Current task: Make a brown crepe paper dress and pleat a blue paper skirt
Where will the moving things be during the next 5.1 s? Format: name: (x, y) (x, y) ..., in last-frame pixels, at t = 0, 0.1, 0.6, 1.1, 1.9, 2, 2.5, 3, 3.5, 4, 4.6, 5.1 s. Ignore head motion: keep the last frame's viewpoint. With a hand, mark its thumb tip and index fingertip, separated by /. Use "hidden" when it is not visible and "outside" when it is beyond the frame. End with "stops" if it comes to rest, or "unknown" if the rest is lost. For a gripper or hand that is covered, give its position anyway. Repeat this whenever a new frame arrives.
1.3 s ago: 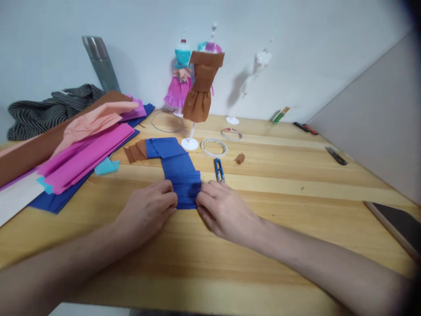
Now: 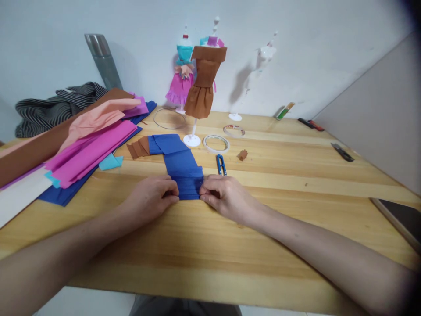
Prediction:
blue crepe paper strip: (184, 170) (184, 171) (185, 170) (184, 170) (183, 168) (183, 168) (181, 168) (182, 168) (182, 168) (183, 167) (182, 168) (177, 158)
left hand: (175, 196)/(174, 202) (175, 196)/(174, 201) (174, 196)/(176, 196) (175, 196)/(176, 195) (175, 191)/(174, 198) (174, 193)/(173, 200) (174, 192)/(175, 198) (175, 190)/(176, 196) (176, 190)/(176, 196) (176, 190)/(177, 195) (176, 191)/(176, 196) (167, 181)/(166, 190)
right hand: (206, 195)/(206, 201) (205, 194)/(204, 200) (203, 194)/(200, 195) (201, 191)/(203, 197) (201, 193)/(202, 200) (201, 194)/(202, 201) (202, 194)/(196, 195) (203, 193)/(199, 197) (203, 193)/(202, 198) (203, 193)/(201, 199) (203, 194)/(200, 199) (203, 189)/(199, 191)

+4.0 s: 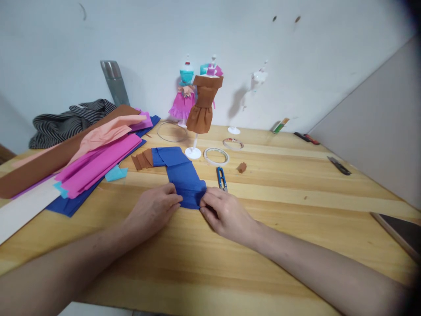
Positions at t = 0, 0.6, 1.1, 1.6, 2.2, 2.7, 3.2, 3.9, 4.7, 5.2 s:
blue crepe paper strip: (185, 179) (185, 180) (181, 168) (179, 169) (180, 165) (181, 164) (181, 166) stops
left hand: (178, 201)/(179, 206) (179, 202)/(178, 208) (170, 192)/(169, 201) (169, 190)/(169, 196) (169, 181)/(160, 195) (170, 182)/(160, 196) (169, 181)/(160, 195) (170, 182)/(161, 195) (172, 183)/(163, 198) (177, 187)/(169, 201)
right hand: (204, 206)/(203, 211) (205, 206)/(202, 212) (205, 202)/(201, 203) (249, 138)/(245, 139) (241, 135)/(238, 136) (244, 143)/(242, 143) (237, 144)/(238, 145) (249, 166)/(244, 165) (247, 156)/(243, 158) (237, 162)/(228, 163)

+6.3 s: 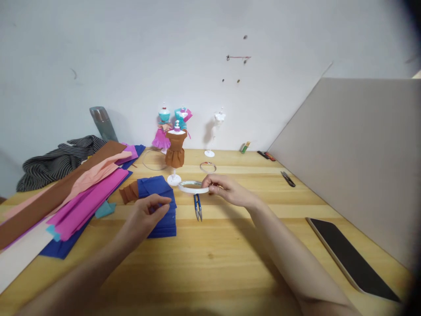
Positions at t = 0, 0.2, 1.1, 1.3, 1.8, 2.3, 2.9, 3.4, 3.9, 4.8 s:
blue thread snips: (198, 206) (198, 206) (198, 206) (198, 206) (198, 206) (197, 216) (202, 206) stops
left hand: (169, 206)/(171, 204) (188, 197)/(188, 200) (182, 188)/(181, 193) (186, 188)/(184, 194) (184, 187)/(183, 192) (185, 187)/(183, 194) (184, 186)/(183, 193) (184, 186)/(183, 193) stops
right hand: (208, 188)/(205, 191) (211, 188)/(208, 193) (215, 177)/(208, 175) (214, 173)/(211, 170) (202, 195)/(198, 193) (204, 216)/(202, 216) (200, 199)/(191, 206) (192, 199)/(188, 210) stops

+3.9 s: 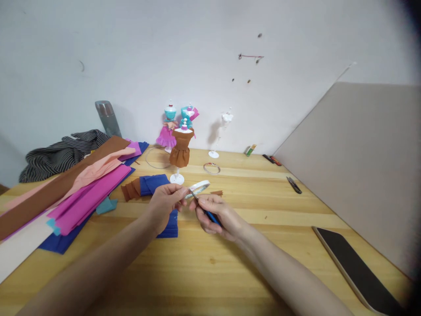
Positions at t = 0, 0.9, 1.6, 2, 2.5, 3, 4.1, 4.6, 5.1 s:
white tape roll: (198, 189) (196, 187) (190, 183) (193, 186) (203, 191) (208, 191) (237, 192) hidden hidden
blue thread snips: (207, 212) (206, 211) (199, 217) stops
left hand: (192, 188)/(189, 197) (191, 189)/(190, 195) (185, 184)/(186, 188) (188, 186)/(186, 190) (194, 194)/(193, 201) (199, 205)/(199, 212) (195, 194)/(197, 196) (200, 182)/(207, 180) (196, 170)/(204, 165)
right hand: (198, 198)/(193, 210) (198, 200)/(195, 209) (191, 203)/(188, 212) (200, 225)/(200, 222) (212, 192)/(206, 190) (219, 183)/(212, 184) (231, 186)/(229, 188) (212, 180)/(208, 178) (209, 167)/(208, 171)

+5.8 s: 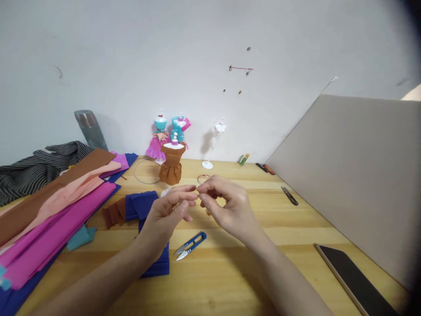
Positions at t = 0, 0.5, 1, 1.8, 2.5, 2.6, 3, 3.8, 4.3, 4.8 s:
left hand: (191, 202)/(199, 199) (188, 205)/(191, 212) (185, 205)/(190, 214) (181, 197)/(189, 197) (166, 186)/(179, 174) (164, 186)/(176, 173) (167, 188)/(188, 190) (167, 190)/(191, 206) (165, 184)/(189, 207) (162, 181)/(186, 201)
right hand: (203, 194)/(200, 197) (198, 204)/(194, 211) (197, 205)/(198, 212) (191, 201)/(183, 201) (181, 215)/(179, 178) (180, 215)/(179, 179) (204, 199)/(197, 196) (195, 202)/(192, 211) (196, 205)/(194, 211) (197, 206)/(187, 206)

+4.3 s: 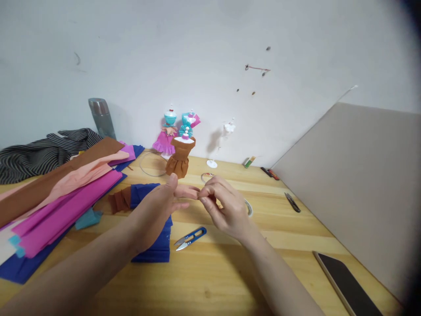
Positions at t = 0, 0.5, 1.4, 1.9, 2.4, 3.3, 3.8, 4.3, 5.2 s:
left hand: (177, 174)/(198, 198) (173, 171)/(195, 193) (181, 179)/(200, 189) (181, 178)/(198, 192) (175, 177)/(195, 191) (182, 181)/(192, 190) (190, 188)/(189, 197) (189, 189)/(196, 199) (194, 201)/(201, 200)
right hand: (204, 197)/(202, 203) (205, 199)/(195, 197) (203, 191)/(197, 192) (200, 193)/(194, 197) (199, 191)/(192, 195) (196, 188)/(194, 193) (201, 186)/(199, 186) (197, 198)/(192, 199) (208, 191)/(208, 200)

